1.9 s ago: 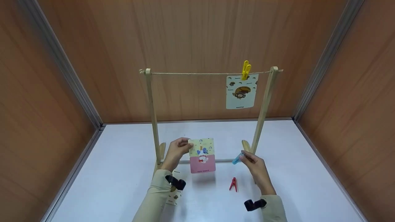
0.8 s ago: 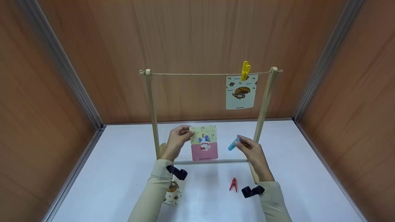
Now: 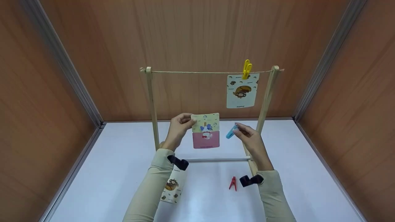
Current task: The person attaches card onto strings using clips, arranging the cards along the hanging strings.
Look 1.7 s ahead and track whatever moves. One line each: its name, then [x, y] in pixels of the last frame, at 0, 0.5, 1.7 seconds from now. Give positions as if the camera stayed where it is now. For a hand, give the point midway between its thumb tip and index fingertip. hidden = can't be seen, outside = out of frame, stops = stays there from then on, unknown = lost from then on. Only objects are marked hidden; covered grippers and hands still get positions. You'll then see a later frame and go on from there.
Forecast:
pink and yellow cartoon card: [206, 131] [207, 125] [210, 112]
blue clothespin: [232, 132] [231, 123] [231, 104]
left hand: [192, 118] [193, 113] [196, 100]
right hand: [232, 127] [232, 118] [232, 99]

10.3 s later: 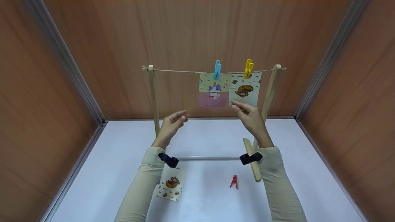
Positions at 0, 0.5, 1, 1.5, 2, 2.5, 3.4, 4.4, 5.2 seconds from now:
left hand: [183, 115] [177, 135] [171, 151] [170, 158] [168, 162] [170, 165] [172, 173] stops
right hand: [230, 105] [234, 124] [235, 138] [236, 150] [236, 161] [237, 170] [231, 182] stops

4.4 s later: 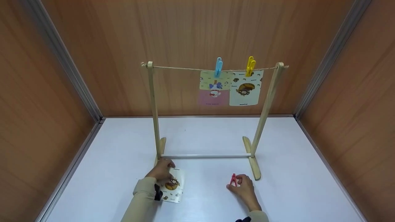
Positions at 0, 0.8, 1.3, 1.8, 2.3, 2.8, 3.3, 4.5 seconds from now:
left hand: [171, 173] [172, 174] [171, 173] [171, 171] [171, 170] [171, 169] [171, 169] [170, 165]
right hand: [229, 182] [230, 183] [231, 183] [231, 182] [231, 181] [232, 180] [233, 179] [233, 174]

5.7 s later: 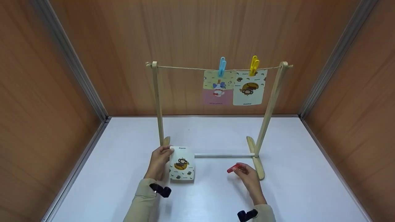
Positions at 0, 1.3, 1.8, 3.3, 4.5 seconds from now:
white monkey card: [181, 163] [185, 139] [185, 132] [186, 115] [185, 100]
red clothespin: [234, 168] [227, 149] [225, 143] [222, 117] [214, 93]
left hand: [170, 148] [171, 125] [172, 120] [171, 100] [169, 86]
right hand: [232, 166] [226, 147] [224, 140] [222, 113] [215, 89]

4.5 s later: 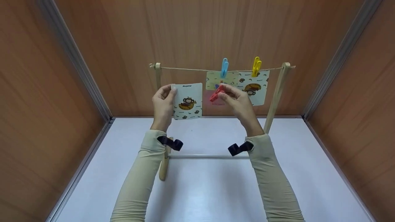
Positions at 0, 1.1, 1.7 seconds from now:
white monkey card: [188, 101] [189, 94] [190, 91]
red clothespin: [217, 94] [206, 77] [203, 69]
left hand: [172, 87] [173, 79] [173, 76]
right hand: [217, 90] [207, 72] [204, 65]

